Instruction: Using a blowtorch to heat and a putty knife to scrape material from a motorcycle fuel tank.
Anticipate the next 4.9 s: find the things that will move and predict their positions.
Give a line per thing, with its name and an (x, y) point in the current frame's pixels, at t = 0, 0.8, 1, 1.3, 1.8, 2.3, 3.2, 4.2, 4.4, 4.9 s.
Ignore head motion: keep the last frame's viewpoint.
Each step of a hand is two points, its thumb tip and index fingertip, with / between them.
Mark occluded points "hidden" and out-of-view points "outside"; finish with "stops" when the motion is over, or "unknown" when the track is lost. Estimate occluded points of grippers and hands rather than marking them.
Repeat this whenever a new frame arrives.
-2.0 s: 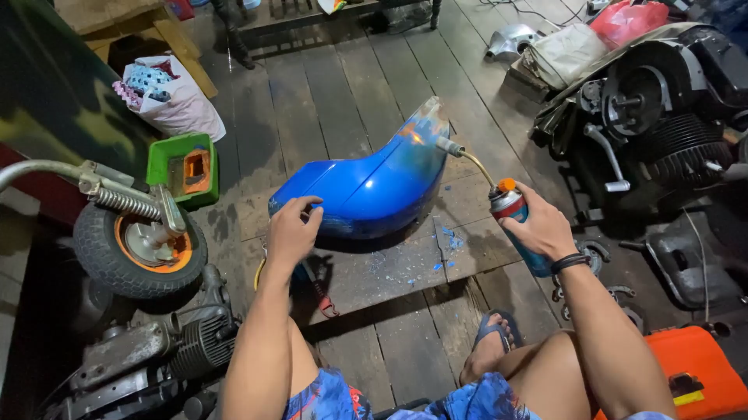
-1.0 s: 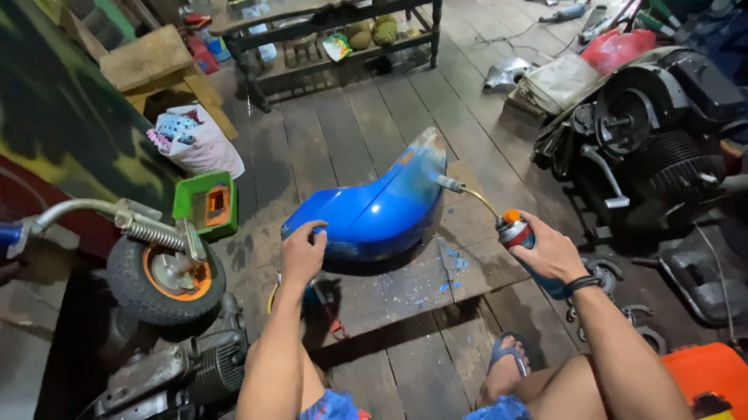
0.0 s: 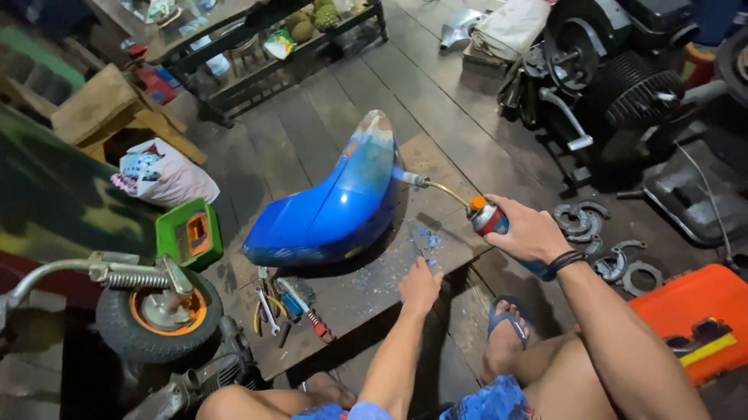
gas canister blowtorch: (489, 219) (480, 216) (480, 215) (474, 215) (472, 215) (469, 216) (475, 209) (480, 203) (484, 201) (487, 199)
flat metal scraper blade: (418, 254) (380, 269) (338, 252) (316, 220) (319, 208) (323, 204) (330, 189) (346, 166) (348, 161) (356, 149)
left hand: (440, 273)/(419, 262) (379, 278)/(365, 273) (336, 270)/(322, 275) (313, 232)/(300, 242) (317, 216)/(304, 225) (318, 211)/(308, 219) (327, 196)/(317, 206) (341, 170)/(331, 184) (342, 163)/(333, 179) (351, 153)/(341, 165)
right hand: (485, 236)/(486, 198) (476, 235)/(478, 195) (475, 232)/(477, 193) (470, 233)/(472, 192) (469, 233)/(471, 193) (467, 233)/(467, 193) (470, 226)/(473, 186) (475, 221)/(480, 180) (476, 219)/(483, 179) (478, 215)/(486, 176)

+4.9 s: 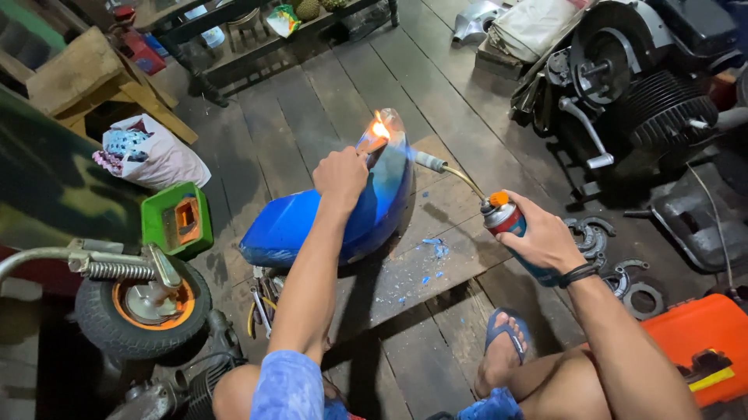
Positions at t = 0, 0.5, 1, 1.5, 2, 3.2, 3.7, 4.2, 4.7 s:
gas canister blowtorch: (505, 218) (494, 218) (489, 221) (486, 221) (490, 218) stops
flat metal scraper blade: (367, 150) (354, 190) (334, 212) (338, 199) (349, 186) (346, 192) (337, 207) (341, 199) (354, 184)
left hand: (361, 155)/(349, 167) (347, 199)/(335, 213) (327, 223)/(315, 235) (331, 208)/(320, 221) (343, 193)/(330, 204) (341, 202)/(327, 214) (331, 216)/(318, 227) (337, 208)/(322, 216) (349, 191)/(335, 201)
right hand: (495, 235)/(505, 193) (487, 237)/(495, 193) (482, 242)/(488, 197) (482, 242)/(485, 194) (485, 237)/(491, 192) stops

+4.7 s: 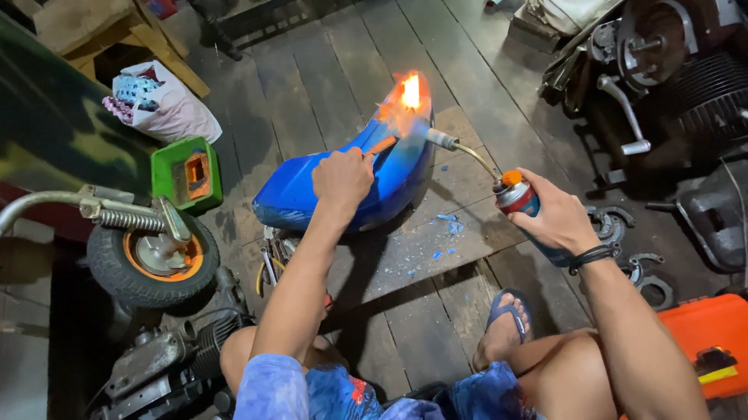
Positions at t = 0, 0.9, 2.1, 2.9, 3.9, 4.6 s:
flat metal scraper blade: (375, 150) (388, 120) (356, 179) (356, 169) (368, 154) (399, 139)
left hand: (370, 157)/(354, 167) (392, 130)/(380, 144) (349, 191)/(333, 206) (352, 177)/(333, 192) (361, 160)/(346, 174) (396, 147)/(378, 156)

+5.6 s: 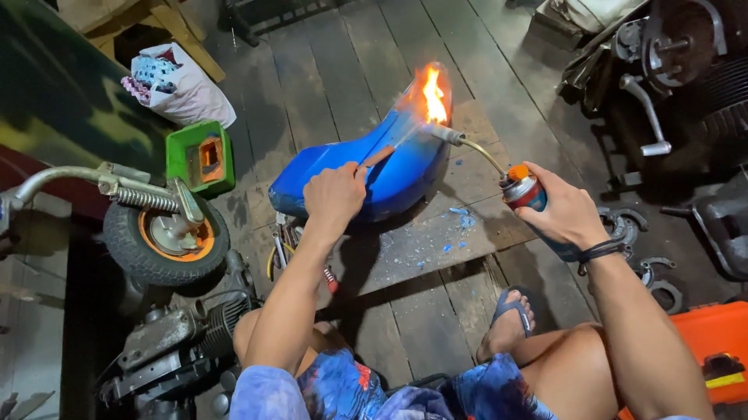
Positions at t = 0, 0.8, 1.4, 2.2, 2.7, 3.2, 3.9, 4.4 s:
flat metal scraper blade: (370, 161) (375, 141) (387, 130) (405, 128) (375, 168) (385, 155) (399, 132) (409, 115)
left hand: (366, 170)/(354, 170) (370, 146)/(361, 161) (381, 132)/(367, 149) (397, 133)/(386, 147) (368, 178)/(360, 181) (381, 163)/(369, 170) (391, 136)/(379, 152) (402, 120)/(388, 128)
right hand: (516, 210)/(526, 163) (516, 211)/(525, 164) (515, 207)/(527, 163) (517, 208)/(528, 161) (517, 212)/(529, 166) (518, 212)/(529, 167) (524, 211)/(537, 167) (528, 210)/(542, 166)

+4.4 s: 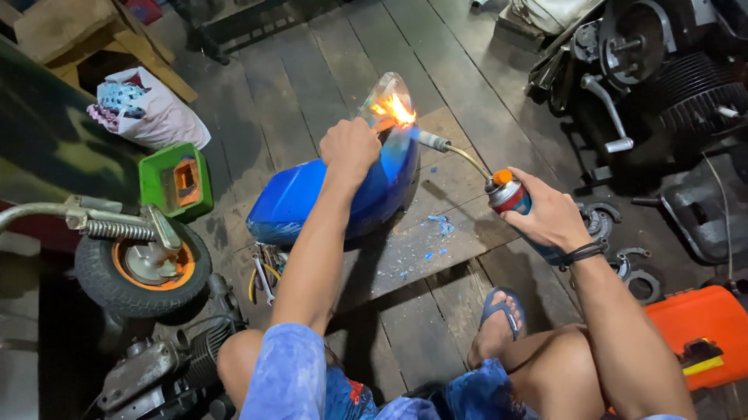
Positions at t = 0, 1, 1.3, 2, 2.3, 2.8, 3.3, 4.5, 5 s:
blue motorcycle fuel tank: (368, 182) (368, 182) (368, 182) (368, 182) (368, 182) (368, 182) (368, 182) (368, 182) (380, 192)
gas canister blowtorch: (510, 196) (505, 198) (506, 202) (500, 208) (510, 200) (511, 203) (508, 203) stops
flat metal scraper blade: (379, 128) (357, 177) (339, 190) (345, 177) (346, 178) (363, 180) (371, 158) (384, 127) (378, 124)
left hand: (372, 134)/(360, 142) (347, 188)/(339, 192) (331, 203)/(322, 202) (337, 187)/(330, 187) (339, 190)/(330, 189) (357, 189)/(347, 192) (365, 168)/(353, 179) (372, 131)/(368, 142) (369, 136)/(359, 136)
right hand: (502, 214)/(512, 169) (496, 218)/(506, 171) (498, 221)/(508, 174) (494, 227)/(500, 183) (503, 218)/(512, 173) stops

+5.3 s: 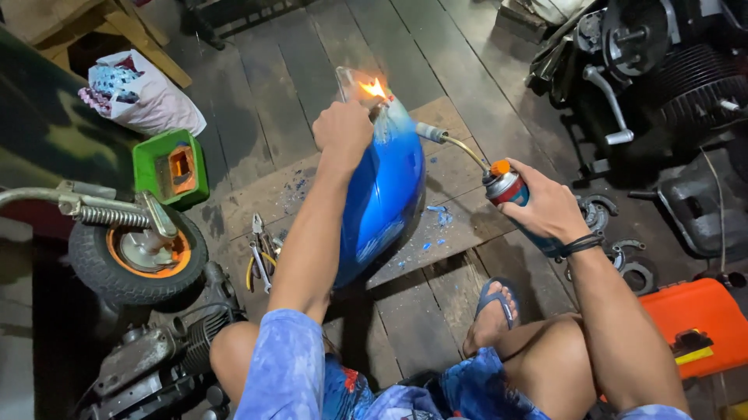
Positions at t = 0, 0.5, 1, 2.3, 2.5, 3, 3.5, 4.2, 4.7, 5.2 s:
blue motorcycle fuel tank: (380, 181) (375, 184) (371, 183) (359, 160) (359, 162) (352, 166) stops
gas canister blowtorch: (506, 188) (506, 188) (508, 196) (519, 201) (522, 204) (520, 205) (516, 220) (511, 225) (540, 199) (526, 193)
flat metal scraper blade: (373, 112) (322, 168) (316, 201) (283, 137) (274, 138) (350, 179) (543, 181) (541, 205) (499, 188) (452, 202)
left hand: (365, 112)/(355, 120) (311, 185)/(308, 184) (313, 223)/(309, 221) (272, 146)/(267, 143) (261, 152)/(256, 149) (331, 201)/(329, 201) (524, 224)/(502, 195) (496, 218)/(501, 192) (496, 211)/(475, 194) (437, 230)/(444, 225)
right hand: (499, 207)/(508, 160) (499, 208)/(508, 160) (500, 213)/(509, 167) (509, 218)/(519, 173) (510, 221)/(521, 175) (507, 223)/(522, 177) (502, 235)/(514, 192) (503, 241)/(508, 192) (528, 214)/(543, 166) (509, 198)/(542, 180)

